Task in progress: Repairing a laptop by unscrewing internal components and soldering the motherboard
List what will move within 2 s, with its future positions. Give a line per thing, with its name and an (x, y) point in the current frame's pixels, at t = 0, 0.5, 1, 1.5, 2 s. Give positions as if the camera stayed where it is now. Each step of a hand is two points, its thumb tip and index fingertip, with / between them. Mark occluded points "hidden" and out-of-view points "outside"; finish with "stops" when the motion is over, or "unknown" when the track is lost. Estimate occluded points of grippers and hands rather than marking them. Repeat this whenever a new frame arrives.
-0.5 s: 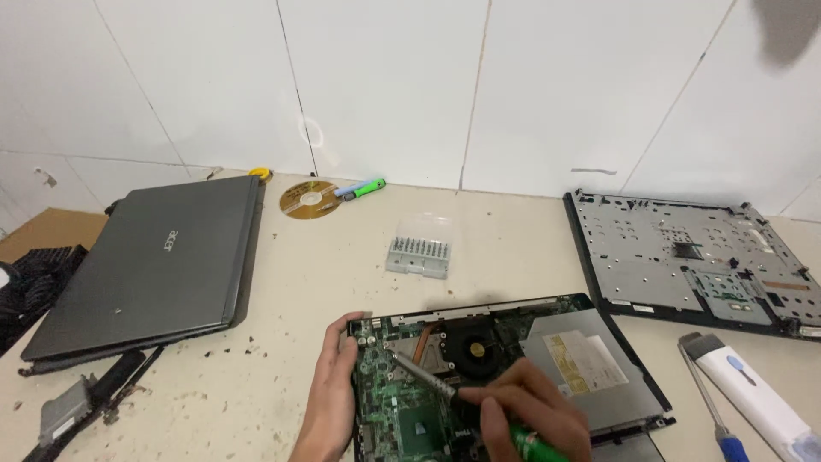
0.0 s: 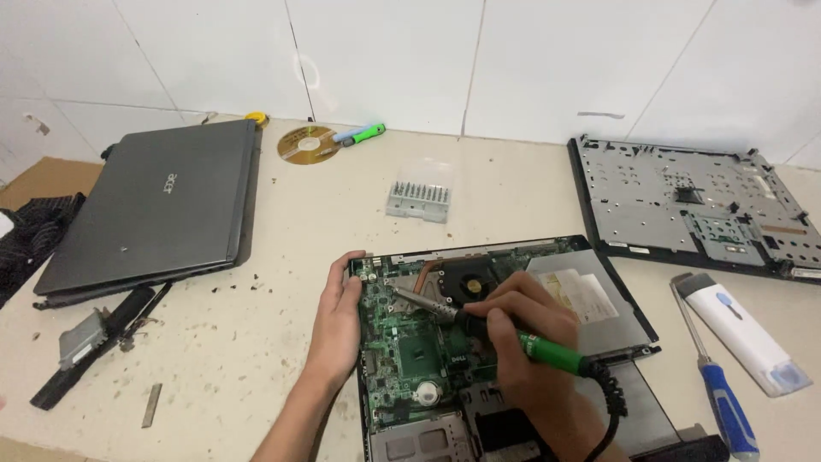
green-handled soldering iron: (500, 336) (493, 340) (482, 338) (467, 341) (468, 346)
right hand: (494, 313)/(471, 319) (484, 320)/(465, 325) (476, 325)/(458, 329) (463, 334)/(446, 337) (464, 339)/(447, 345)

